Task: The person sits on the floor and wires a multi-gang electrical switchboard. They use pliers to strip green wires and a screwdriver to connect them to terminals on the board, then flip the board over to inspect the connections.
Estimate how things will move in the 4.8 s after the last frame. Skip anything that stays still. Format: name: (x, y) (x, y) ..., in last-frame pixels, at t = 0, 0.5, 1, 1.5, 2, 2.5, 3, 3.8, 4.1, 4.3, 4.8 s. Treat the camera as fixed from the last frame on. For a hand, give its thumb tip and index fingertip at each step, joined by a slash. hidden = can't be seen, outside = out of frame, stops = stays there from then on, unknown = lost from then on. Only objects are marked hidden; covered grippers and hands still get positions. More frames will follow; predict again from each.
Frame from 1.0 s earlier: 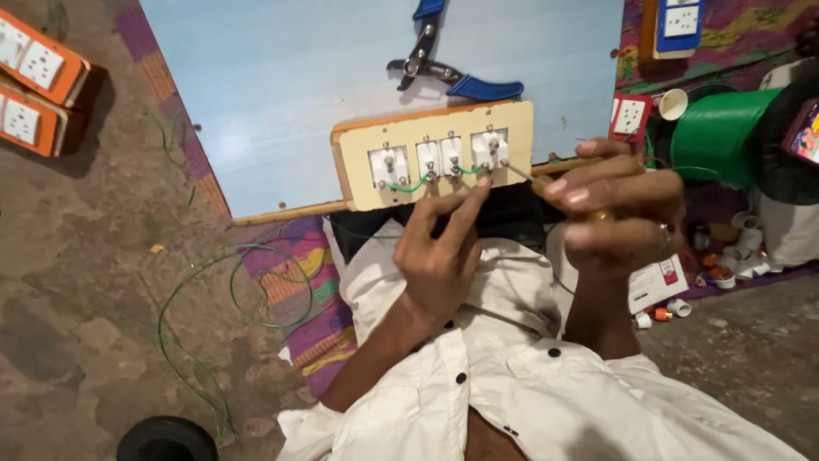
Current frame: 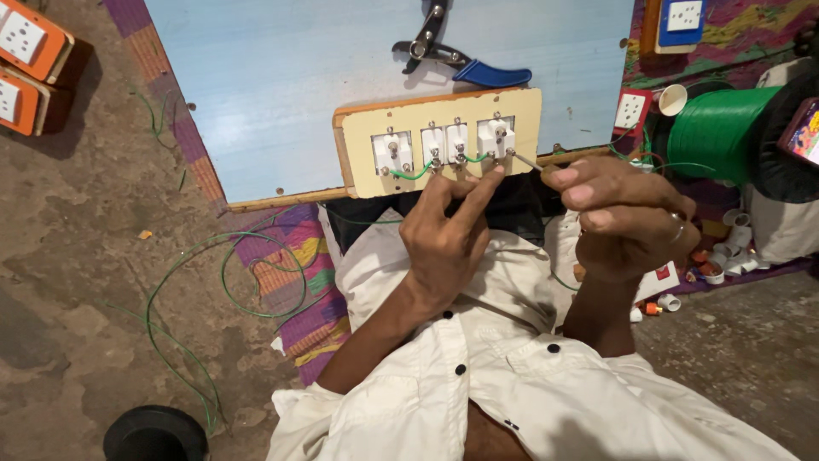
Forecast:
screwdriver with amber handle: (558, 177) (565, 179) (559, 183) (647, 50) (362, 87) stops
blue-handled wire stripper pliers: (448, 55) (448, 55) (448, 55) (448, 55) outside (487, 220) (432, 204) (624, 109) (605, 108) (604, 131) (568, 107)
green wire piece: (377, 222) (382, 215) (389, 206) (391, 205) (483, 171) (398, 182) (406, 165) (508, 172) (543, 162) (531, 160) (496, 156)
orange socket box: (15, 32) (15, 32) (15, 32) (15, 32) (15, 32) (15, 32) (15, 32) (15, 32) outside outside hidden
orange socket box: (13, 102) (13, 102) (13, 102) (13, 102) (13, 102) (13, 102) (13, 102) (13, 102) outside outside hidden
left hand: (479, 213)/(497, 166) (488, 186)/(506, 144) (486, 176)/(517, 141) (527, 152)/(516, 127) (485, 205)/(490, 171) (363, 211)/(355, 195) (398, 197)/(376, 184) (14, 136)/outside (52, 7)/outside outside outside
right hand: (583, 226)/(590, 212) (587, 239)/(596, 209) (554, 218)/(593, 190) (663, 98)/(740, 41) (495, 47)/outside (501, 244)/(468, 226) (412, 218)/(411, 213) (578, 106)/(598, 94) (570, 118)/(586, 101) (560, 139)/(579, 114) (529, 101)/(550, 74)

